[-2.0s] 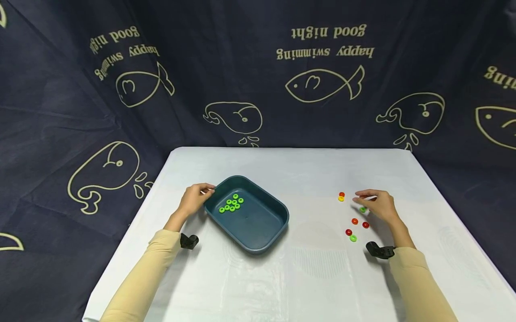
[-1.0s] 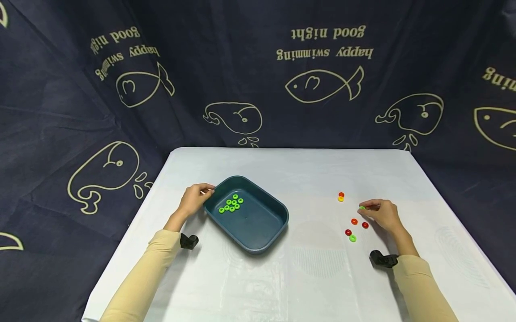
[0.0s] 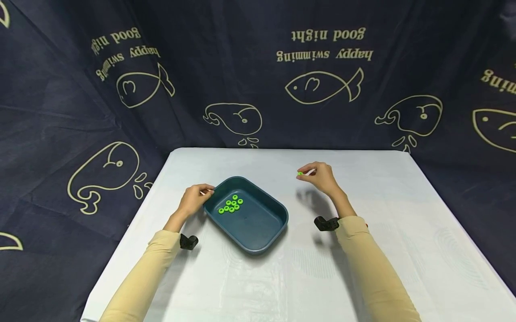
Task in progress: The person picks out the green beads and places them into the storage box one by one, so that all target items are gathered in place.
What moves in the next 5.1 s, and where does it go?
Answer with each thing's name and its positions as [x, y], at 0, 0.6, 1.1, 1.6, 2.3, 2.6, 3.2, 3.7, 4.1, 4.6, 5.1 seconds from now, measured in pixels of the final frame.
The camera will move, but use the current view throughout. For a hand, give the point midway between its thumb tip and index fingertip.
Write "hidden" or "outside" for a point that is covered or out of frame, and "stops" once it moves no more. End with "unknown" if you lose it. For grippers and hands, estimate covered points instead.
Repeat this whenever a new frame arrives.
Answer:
green ring bead: [300, 174] [253, 176] [237, 192] hidden hidden hidden [245, 200] stops
right hand: [299, 175] [251, 177] [235, 194] [239, 197] [241, 202] [237, 197] [246, 181] [278, 169] [305, 179] [334, 200] [351, 224]

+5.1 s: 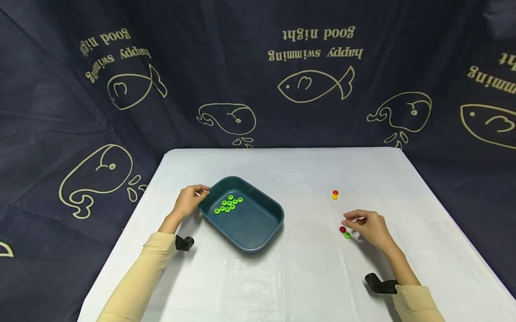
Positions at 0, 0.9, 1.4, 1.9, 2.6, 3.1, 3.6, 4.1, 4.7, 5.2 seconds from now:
green ring bead: [347, 235] [346, 234] [346, 231] [339, 208] [282, 173] [241, 182] [224, 202] [226, 216] stops
right hand: [346, 221] [349, 236] [348, 234] [341, 211] [282, 175] [241, 184] [224, 205] [227, 217] [226, 219] [225, 213]

